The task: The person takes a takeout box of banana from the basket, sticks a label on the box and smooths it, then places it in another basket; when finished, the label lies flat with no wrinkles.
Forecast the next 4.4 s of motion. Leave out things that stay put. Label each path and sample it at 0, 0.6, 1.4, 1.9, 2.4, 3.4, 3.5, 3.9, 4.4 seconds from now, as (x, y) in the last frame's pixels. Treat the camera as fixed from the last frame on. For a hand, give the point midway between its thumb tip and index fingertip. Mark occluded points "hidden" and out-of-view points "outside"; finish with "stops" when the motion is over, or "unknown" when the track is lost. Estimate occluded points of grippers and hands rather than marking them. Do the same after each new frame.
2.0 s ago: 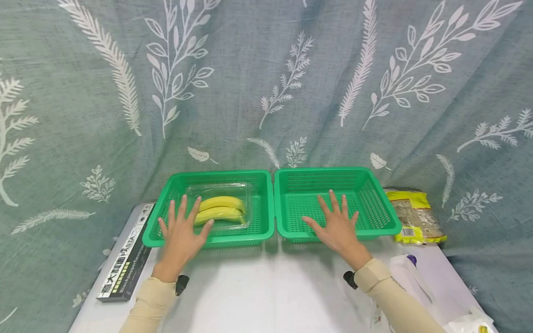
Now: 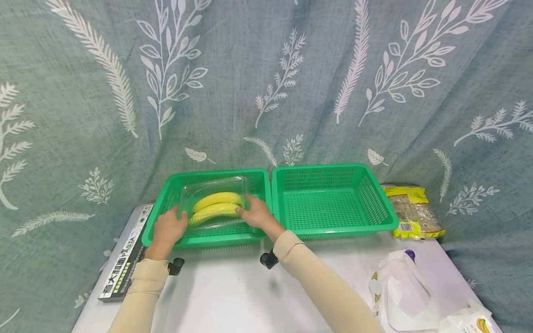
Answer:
clear plastic box of bananas: (215, 203) (220, 193) (249, 216) (257, 243) (263, 272) (271, 276) stops
left hand: (171, 207) (170, 195) (193, 217) (201, 244) (208, 274) (222, 279) stops
right hand: (232, 200) (241, 195) (280, 225) (291, 254) (298, 282) (301, 283) (300, 282) stops

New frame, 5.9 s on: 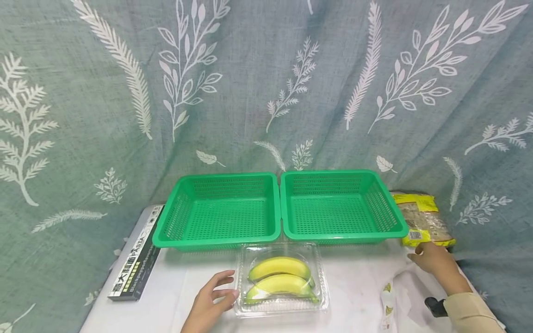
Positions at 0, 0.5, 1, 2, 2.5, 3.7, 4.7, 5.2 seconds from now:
white banana label sticker: hidden hidden hidden (406, 279) (406, 284) (396, 272) (354, 259) (317, 257)
white strip of banana labels: (388, 298) (398, 302) (391, 300) (394, 308) (397, 313) (396, 309) (369, 325) (369, 325)

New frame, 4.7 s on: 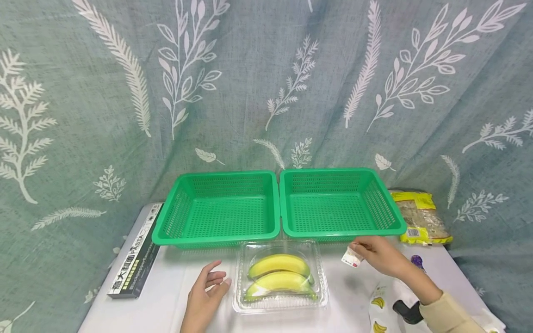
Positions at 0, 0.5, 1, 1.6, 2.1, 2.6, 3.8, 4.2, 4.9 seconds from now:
white banana label sticker: (353, 256) (316, 254) (294, 280) (291, 279) (286, 274) (284, 270) stops
left hand: (215, 268) (243, 266) (277, 269) (278, 282) (272, 274) (266, 268) (264, 267) (266, 272) (270, 274)
right hand: (341, 248) (305, 250) (278, 269) (279, 266) (275, 258) (275, 257) (274, 260) (273, 260) (270, 257)

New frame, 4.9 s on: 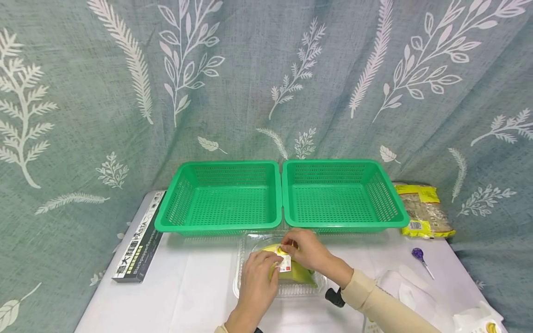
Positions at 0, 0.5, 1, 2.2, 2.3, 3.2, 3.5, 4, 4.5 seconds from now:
white banana label sticker: (284, 260) (284, 260) (284, 259) (283, 259) (283, 260) (282, 259) (282, 261) (281, 262) (280, 270)
right hand: (271, 247) (273, 247) (275, 257) (274, 258) (274, 258) (273, 261) (273, 262) (297, 255) (304, 268)

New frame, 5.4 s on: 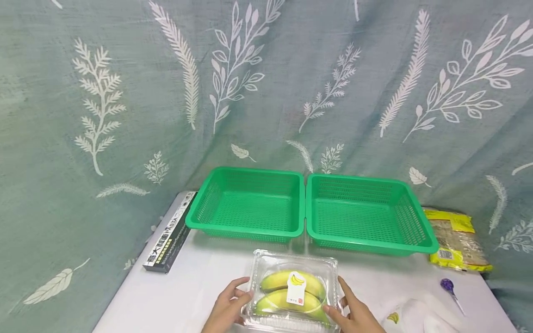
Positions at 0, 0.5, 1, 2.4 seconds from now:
clear plastic box of bananas: (292, 293) (292, 289) (293, 288) (355, 211)
white banana label sticker: (297, 288) (296, 285) (296, 285) (355, 205)
left hand: (240, 283) (242, 279) (241, 282) (314, 206)
right hand: (322, 290) (322, 285) (324, 284) (376, 206)

